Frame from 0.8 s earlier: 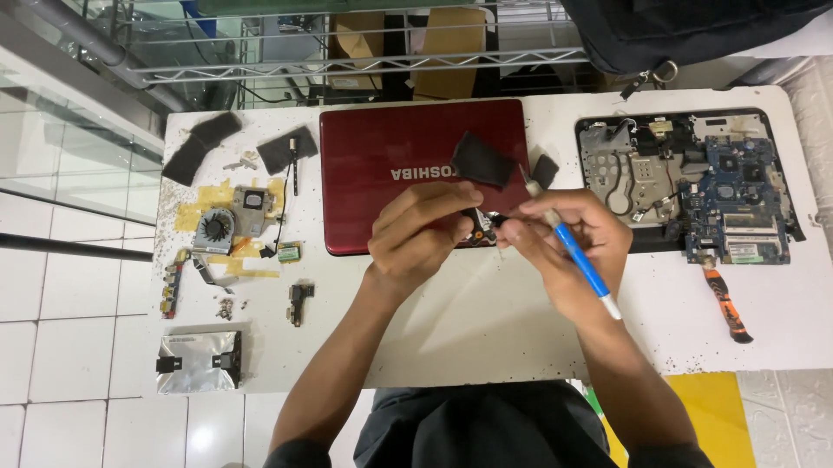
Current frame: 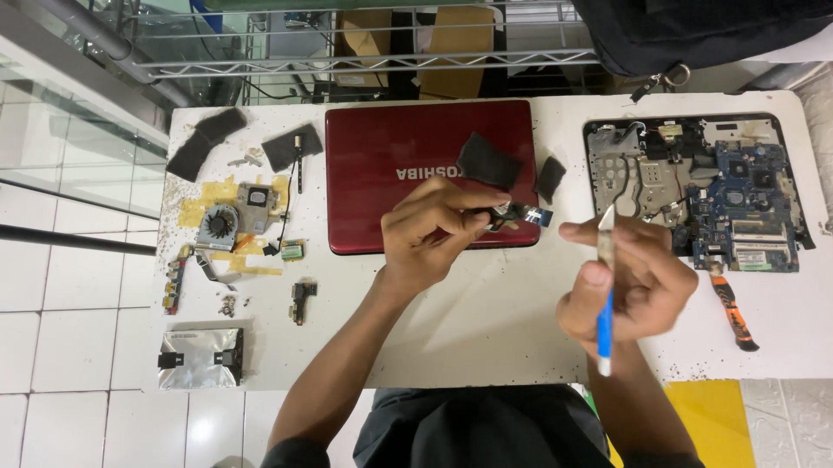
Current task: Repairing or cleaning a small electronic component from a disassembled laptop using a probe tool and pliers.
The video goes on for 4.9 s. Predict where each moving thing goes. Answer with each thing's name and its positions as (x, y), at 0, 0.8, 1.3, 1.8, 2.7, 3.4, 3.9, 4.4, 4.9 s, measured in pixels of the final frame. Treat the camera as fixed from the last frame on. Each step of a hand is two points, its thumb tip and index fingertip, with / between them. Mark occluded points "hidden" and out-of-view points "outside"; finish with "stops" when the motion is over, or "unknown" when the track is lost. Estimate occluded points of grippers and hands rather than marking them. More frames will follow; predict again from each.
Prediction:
blue-handled precision knife: (605, 296) (571, 279) (578, 274) (575, 273) (568, 272) (562, 275) (557, 278) (563, 277) (542, 242)
small circuit board with ribbon cable: (508, 214) (500, 207) (501, 202) (500, 201) (497, 199) (501, 199) (500, 200) (499, 200) (482, 179)
left hand: (489, 215)/(462, 240) (498, 217)/(474, 222) (497, 216)/(473, 221) (497, 217)/(474, 222) (496, 213)/(469, 222) (500, 213)/(477, 223) (502, 215)/(478, 225) (500, 215)/(473, 225) (478, 191)/(463, 206)
right hand: (595, 266)/(628, 239) (529, 236)/(535, 228) (528, 226)/(534, 218) (529, 225)/(531, 222) (529, 224)/(532, 225) (535, 219)/(530, 218) (538, 221)/(536, 222) (555, 231)/(535, 215) (494, 194)/(499, 188)

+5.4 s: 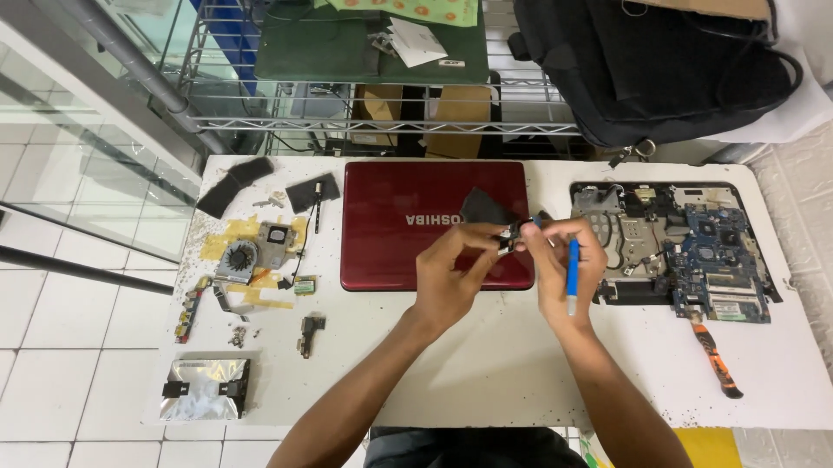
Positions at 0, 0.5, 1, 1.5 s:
left hand: (500, 247)/(496, 246) (504, 242)/(509, 226) (502, 241)/(512, 244) (514, 264)/(514, 244)

